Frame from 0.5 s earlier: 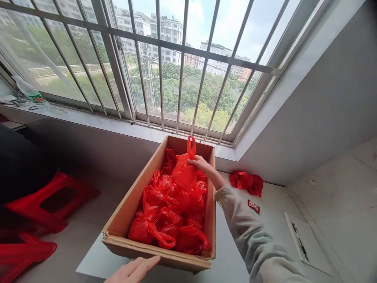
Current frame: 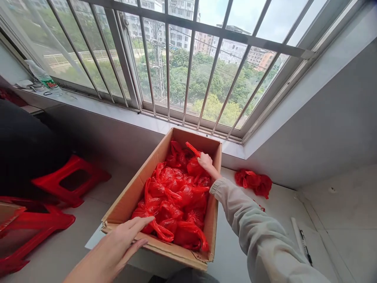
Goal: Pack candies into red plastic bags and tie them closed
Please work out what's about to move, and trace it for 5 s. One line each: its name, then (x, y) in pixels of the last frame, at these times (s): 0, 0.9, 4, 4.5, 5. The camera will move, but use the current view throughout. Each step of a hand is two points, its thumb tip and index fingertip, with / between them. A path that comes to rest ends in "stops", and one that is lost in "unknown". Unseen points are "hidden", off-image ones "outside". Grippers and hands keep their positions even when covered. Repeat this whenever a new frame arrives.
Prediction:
left hand: (146, 240)/(153, 217) (155, 214)/(154, 207) unknown
right hand: (197, 158)/(200, 157) (179, 219)/(180, 221) (147, 221)/(155, 215) unknown

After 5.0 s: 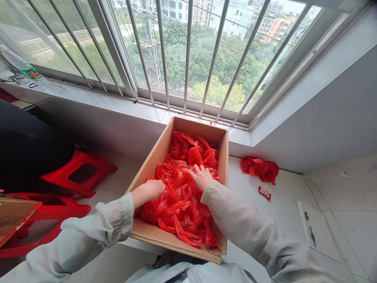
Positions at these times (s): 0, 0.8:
left hand: (168, 193)/(165, 191) (182, 183)/(181, 168)
right hand: (194, 180)/(188, 175) (193, 162)/(194, 158)

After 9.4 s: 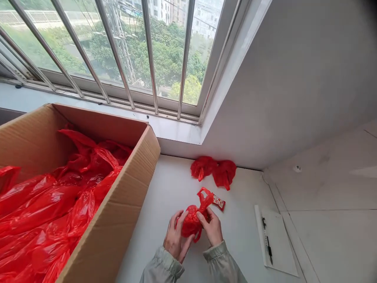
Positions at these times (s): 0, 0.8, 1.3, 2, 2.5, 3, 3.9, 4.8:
red plastic bag of candies: (191, 221) (194, 229) (195, 223) (189, 230) (188, 226) (188, 224) (182, 254) (180, 241)
left hand: (187, 233)/(187, 213) (192, 231)/(194, 221) (174, 224)/(179, 219) (169, 221)/(171, 220) (164, 225)/(165, 219) (166, 221)/(168, 216) (163, 271)/(161, 265) (167, 248)/(162, 242)
right hand: (200, 212)/(199, 210) (195, 233)/(195, 230) (223, 216)/(217, 209) (215, 220)/(213, 216) (217, 219)/(221, 211) (219, 218)/(222, 209) (190, 251)/(190, 254) unknown

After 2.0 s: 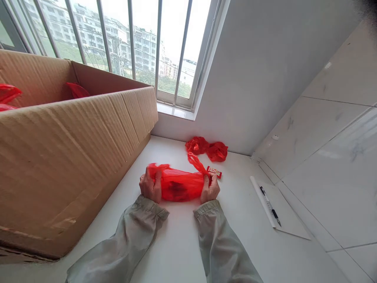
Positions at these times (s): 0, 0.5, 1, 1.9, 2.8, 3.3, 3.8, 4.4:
red plastic bag of candies: (180, 186) (180, 186) (180, 187) (175, 190) (170, 197) (166, 201) (166, 200) (173, 197)
left hand: (159, 172)/(161, 172) (153, 176)/(154, 171) (155, 175)/(157, 172) (149, 190)/(149, 173) (154, 205)/(148, 198) (158, 205)/(154, 204) (154, 192)/(152, 191) (156, 200)/(167, 188)
right hand: (208, 175)/(207, 176) (211, 185)/(215, 178) (213, 185)/(215, 176) (182, 202)/(181, 209) unknown

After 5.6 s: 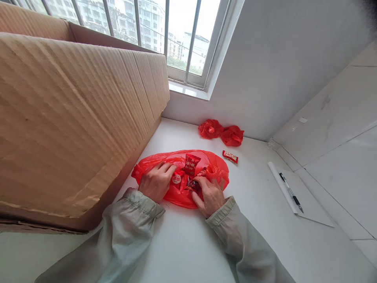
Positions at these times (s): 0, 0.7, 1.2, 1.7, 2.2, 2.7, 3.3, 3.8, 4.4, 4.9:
red plastic bag of candies: (182, 176) (190, 181) (190, 179) (188, 177) (186, 174) (186, 174) (186, 174) (186, 174) (189, 173) (190, 172)
red candy packet with white lettering: (191, 164) (191, 164) (191, 164) (191, 164) (191, 165) (207, 165) (207, 168) (204, 161) (212, 163) (214, 165)
dark red wrapped candy: (193, 184) (209, 172) (208, 171) (195, 179) stops
red square candy packet: hidden hidden hidden hidden hidden hidden hidden hidden (193, 161) (185, 165)
left hand: (169, 171)/(178, 167) (183, 194)/(189, 180) (181, 182)/(186, 189) (187, 190)/(189, 187) (183, 178)/(188, 179) (200, 168)/(196, 166) (200, 164)/(199, 171) (193, 159)/(192, 157) (188, 158)/(189, 166) (194, 163)/(191, 164)
right hand: (193, 189)/(193, 182) (208, 175)/(211, 167) (213, 172)/(211, 167) (206, 173)/(202, 169) (196, 163)/(199, 162) (202, 169)/(203, 164) (206, 163)/(203, 169) (203, 165)/(202, 172) (210, 169)/(209, 160) (206, 169)/(211, 158)

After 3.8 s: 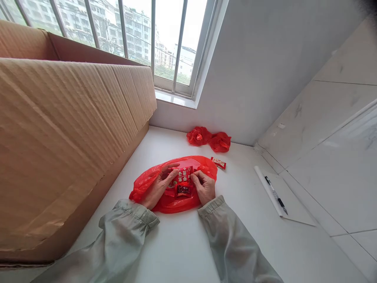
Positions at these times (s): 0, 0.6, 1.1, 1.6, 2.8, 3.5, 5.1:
red plastic bag of candies: (175, 183) (177, 184) (178, 182) (177, 183) (179, 181) (179, 183) (195, 165)
red candy packet with white lettering: (186, 175) (197, 174) (199, 176) (198, 178) (198, 172) hidden (215, 174)
red square candy packet: hidden (181, 171) (172, 176) (183, 176) (179, 174) (186, 173) (186, 173)
left hand: (179, 170)/(180, 167) (175, 169)/(177, 177) (181, 173)/(179, 174) (176, 176)/(175, 170) (181, 173)/(181, 172) (189, 180)/(187, 175) (171, 135)/(173, 126)
right hand: (191, 176)/(191, 183) (199, 178)/(198, 169) (195, 179)/(200, 167) (203, 169)/(204, 169) (196, 174)/(195, 173) (199, 172)/(195, 174) (249, 136)/(245, 137)

